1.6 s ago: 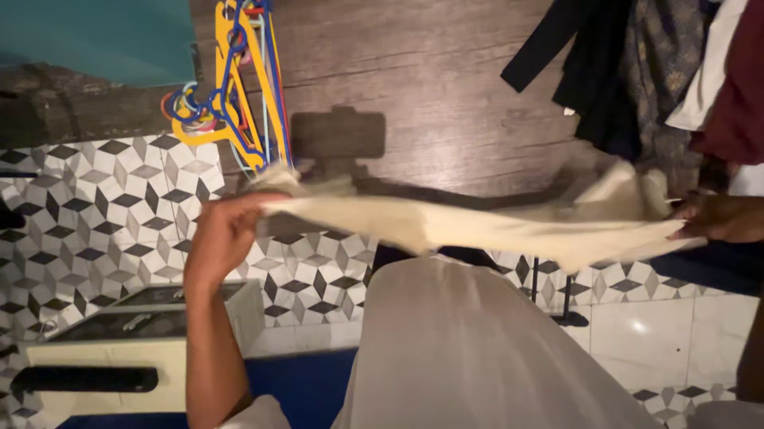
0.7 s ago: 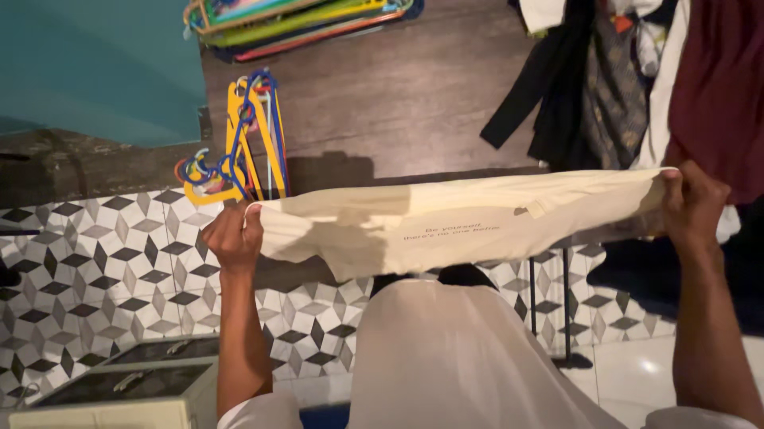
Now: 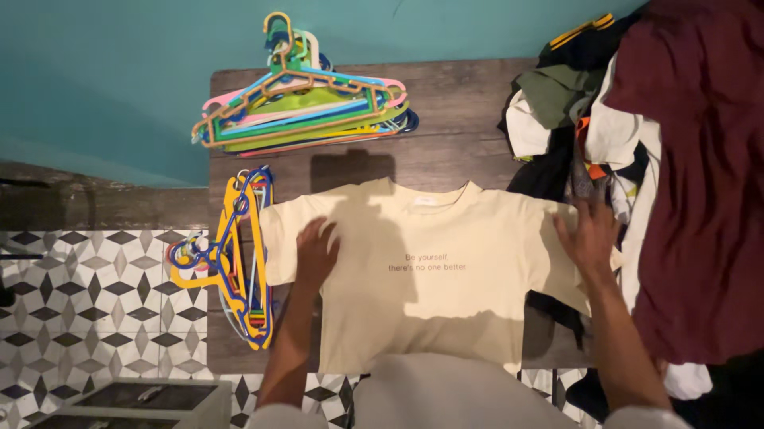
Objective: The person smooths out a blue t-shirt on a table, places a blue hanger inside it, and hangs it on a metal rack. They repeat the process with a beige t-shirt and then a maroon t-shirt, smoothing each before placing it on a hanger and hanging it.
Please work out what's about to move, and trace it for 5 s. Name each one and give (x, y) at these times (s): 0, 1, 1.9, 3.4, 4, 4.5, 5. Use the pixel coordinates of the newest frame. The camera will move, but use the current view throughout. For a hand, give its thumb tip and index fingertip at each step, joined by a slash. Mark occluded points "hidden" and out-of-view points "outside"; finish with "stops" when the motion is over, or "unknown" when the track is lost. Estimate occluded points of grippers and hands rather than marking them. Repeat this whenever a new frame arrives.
beige t-shirt: (426, 272) (421, 266) (421, 273) (420, 284) (419, 281) (418, 300) (422, 283)
left hand: (338, 240)/(332, 225) (319, 344)/(308, 334) (312, 369)/(313, 366) (292, 370)/(298, 370) (300, 364)/(298, 365) (316, 355)/(300, 346) (318, 292)/(293, 276)
right hand: (557, 220)/(577, 202) (519, 345)/(542, 330) (502, 379)/(508, 381) (529, 384)/(527, 384) (520, 366)/(523, 368) (506, 361)/(510, 351) (535, 306)/(551, 285)

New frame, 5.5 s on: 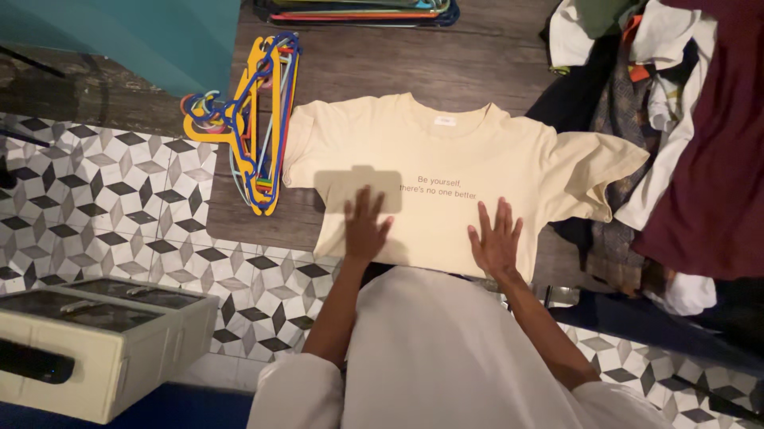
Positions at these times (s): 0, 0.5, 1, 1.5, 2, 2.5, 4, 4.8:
left hand: (390, 218)/(380, 193) (349, 224)/(338, 206) (363, 166)/(359, 145) (365, 136)/(362, 131) (370, 96)/(365, 91) (340, 100)/(336, 101) (354, 175)/(343, 160) (310, 231)/(310, 232)
right hand: (471, 229)/(483, 203) (502, 239)/(518, 218) (503, 199)/(522, 175) (510, 174)/(519, 161) (509, 110)/(515, 106) (530, 125)/(543, 114) (517, 199)/(535, 178) (538, 247)/(540, 247)

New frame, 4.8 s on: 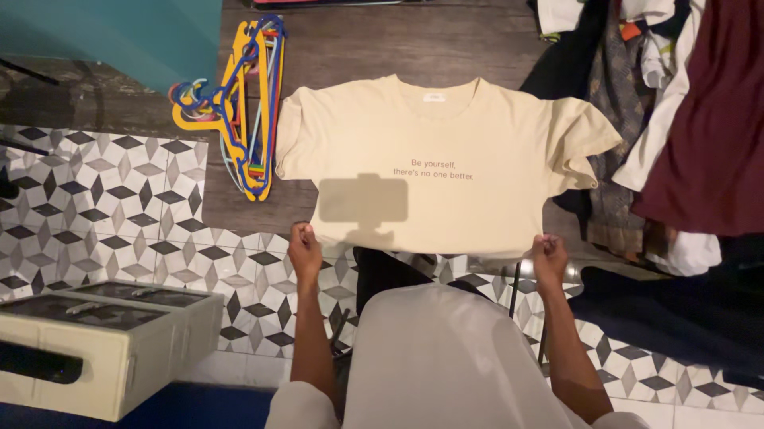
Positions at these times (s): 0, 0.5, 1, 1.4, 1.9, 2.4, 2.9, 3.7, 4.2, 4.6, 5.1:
left hand: (309, 226)/(309, 228) (308, 239)/(304, 237) (360, 234)/(354, 220) (389, 210)/(372, 187) (390, 209)/(373, 187) (386, 211)/(370, 188) (371, 219)/(362, 202) (92, 175)/(62, 142) outside (59, 197)/outside (287, 192)/(247, 164)
right hand: (537, 233)/(539, 234) (529, 246)/(530, 246) (512, 244)/(520, 233) (526, 192)/(540, 164) (562, 157)/(596, 133) (498, 221)/(511, 197) (450, 208)/(458, 181) (324, 174)/(325, 155) (304, 155)/(311, 144) (304, 156)/(313, 153) (303, 172)/(307, 171)

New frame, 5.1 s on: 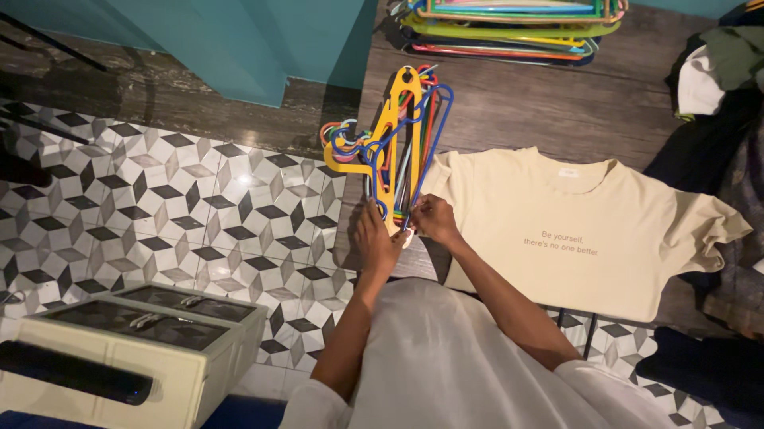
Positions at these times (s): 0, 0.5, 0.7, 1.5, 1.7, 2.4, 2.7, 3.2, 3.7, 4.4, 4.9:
beige t-shirt: (561, 238) (561, 238) (561, 238) (561, 238) (561, 238) (561, 238) (561, 238) (561, 238) (538, 233) (562, 234) (554, 228)
blue plastic hanger: (405, 153) (409, 153) (421, 157) (582, 230) (581, 241) (583, 241) (584, 240) (633, 191) (658, 177) (632, 159) (577, 156)
left hand: (408, 234)/(370, 202) (399, 231)/(368, 200) (400, 237)/(375, 205) (500, 273)/(509, 233) (499, 276)/(512, 241) (508, 267)/(525, 240) (504, 259)/(521, 231) (541, 173)/(542, 153) (511, 145)/(504, 149) (537, 143)/(532, 146) (533, 137)/(530, 140)
right hand: (415, 209)/(417, 207) (435, 222)/(431, 218) (454, 226)/(450, 223) (583, 256)/(618, 221) (583, 264)/(605, 225) (585, 269)/(603, 230) (593, 272)/(605, 230) (621, 240)/(651, 212) (646, 225)/(682, 192) (633, 197)/(652, 156) (577, 196)/(591, 154)

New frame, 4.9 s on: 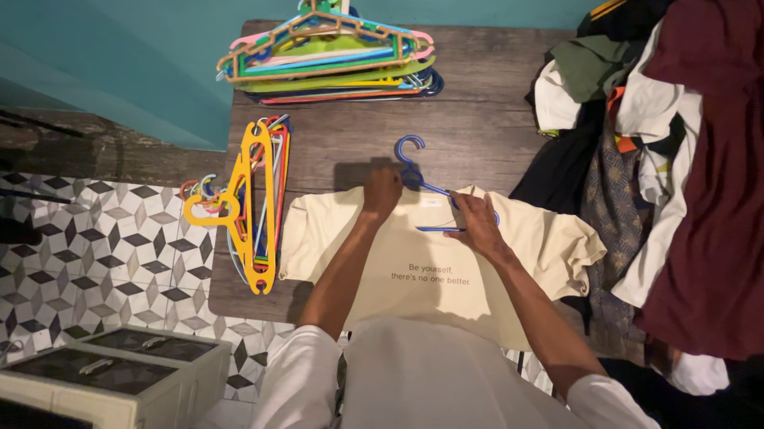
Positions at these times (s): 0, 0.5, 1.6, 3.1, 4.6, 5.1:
blue plastic hanger: (418, 201) (415, 196) (408, 193) (419, 188) (432, 186) (432, 188)
left hand: (398, 178)/(398, 180) (444, 234)/(457, 193) (440, 227)/(455, 195) (441, 203)/(434, 176) (433, 157)/(430, 155) (433, 165)/(430, 153)
right hand: (445, 237)/(453, 192) (471, 213)/(461, 200) (503, 216)/(493, 208) (475, 200)/(468, 194) (481, 198)/(482, 191) (432, 180)/(438, 166)

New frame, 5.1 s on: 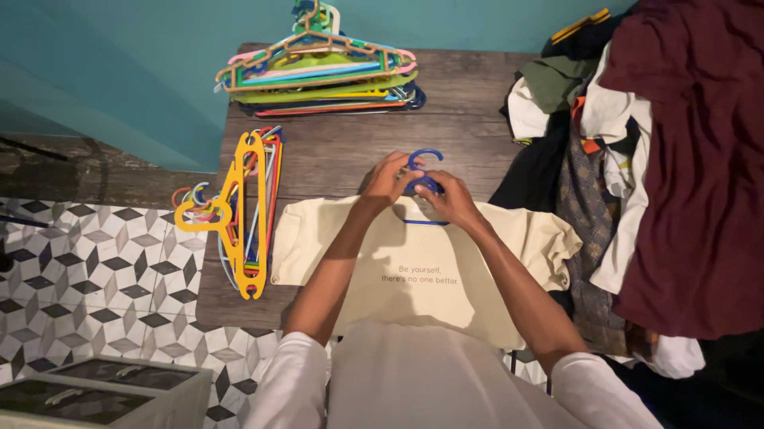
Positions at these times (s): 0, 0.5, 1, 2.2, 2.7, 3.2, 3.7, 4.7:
beige t-shirt: (420, 273) (420, 283) (419, 293) (377, 293) (344, 322) (354, 333) (410, 371) (434, 389)
blue plastic hanger: (419, 197) (432, 198) (434, 209) (383, 235) (382, 276) (403, 300) (469, 351) (485, 380)
left hand: (419, 174)/(416, 164) (364, 201)/(362, 195) (371, 209)/(370, 197) (341, 219)/(343, 209) (331, 250)/(339, 242) (357, 281)/(359, 269) (427, 335)/(429, 323) (382, 353)/(390, 337)
right hand: (419, 189)/(423, 177) (427, 178)/(438, 182) (429, 187)/(438, 190) (534, 293)/(549, 283) (449, 338)/(474, 313) (479, 347)/(480, 348) (501, 371)/(509, 353) (511, 384)/(513, 374)

